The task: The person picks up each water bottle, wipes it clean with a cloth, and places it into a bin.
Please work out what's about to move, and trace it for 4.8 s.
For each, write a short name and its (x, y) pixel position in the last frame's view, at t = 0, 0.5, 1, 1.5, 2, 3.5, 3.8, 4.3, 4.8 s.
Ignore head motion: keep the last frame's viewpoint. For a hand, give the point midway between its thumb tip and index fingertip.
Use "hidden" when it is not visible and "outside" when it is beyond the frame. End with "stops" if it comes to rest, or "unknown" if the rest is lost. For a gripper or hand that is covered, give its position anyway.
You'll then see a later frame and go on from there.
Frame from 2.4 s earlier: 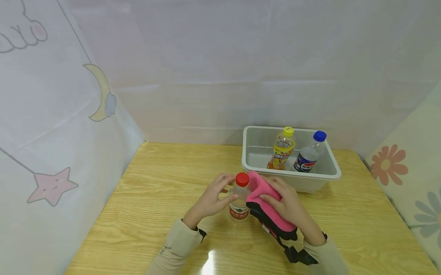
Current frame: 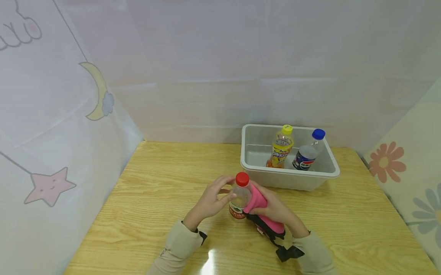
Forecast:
pink cloth with black trim: (262, 210) (262, 215) (266, 210) (268, 205) (265, 199) (259, 212) (259, 217) (262, 220) (268, 212)
right hand: (254, 196) (252, 200) (258, 196) (261, 190) (260, 185) (253, 196) (252, 200) (253, 203) (260, 195)

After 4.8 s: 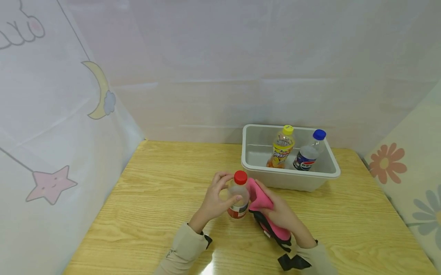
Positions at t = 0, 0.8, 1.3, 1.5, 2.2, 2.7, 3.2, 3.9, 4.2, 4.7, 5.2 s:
pink cloth with black trim: (268, 212) (268, 205) (267, 204) (267, 206) (267, 208) (265, 207) (263, 213) (272, 205) (271, 200) (271, 203) (269, 206)
right hand: (261, 195) (261, 187) (258, 187) (257, 187) (257, 188) (257, 190) (255, 196) (265, 188) (264, 186) (259, 187) (255, 192)

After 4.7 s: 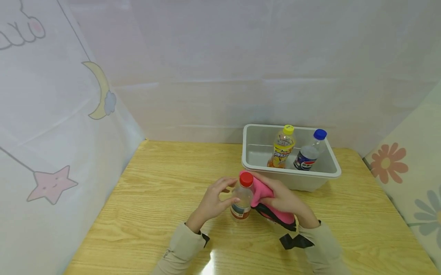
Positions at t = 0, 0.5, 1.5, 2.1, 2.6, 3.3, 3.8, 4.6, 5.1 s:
clear water bottle with red cap: (243, 197) (243, 197) (244, 197) (244, 197) (245, 197) (245, 197) (245, 197) (249, 192) (255, 169)
pink cloth with black trim: (271, 203) (270, 206) (300, 219) (304, 228) stops
left hand: (244, 191) (244, 191) (245, 190) (245, 191) (245, 191) (246, 191) (246, 191) (250, 187) (254, 163)
right hand: (259, 187) (256, 192) (284, 206) (288, 224) (289, 217) (333, 190) (343, 172) (337, 169) (335, 169)

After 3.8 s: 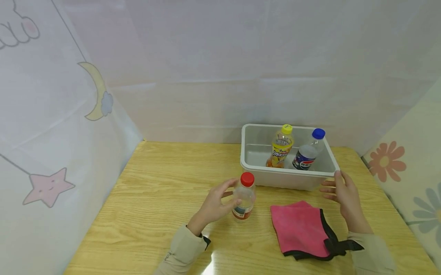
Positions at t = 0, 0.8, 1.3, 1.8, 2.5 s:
clear water bottle with red cap: (244, 197) (248, 192) (254, 169) (259, 147) hidden
left hand: (245, 191) (249, 187) (253, 163) (257, 139) unknown
right hand: (342, 171) (335, 168) stops

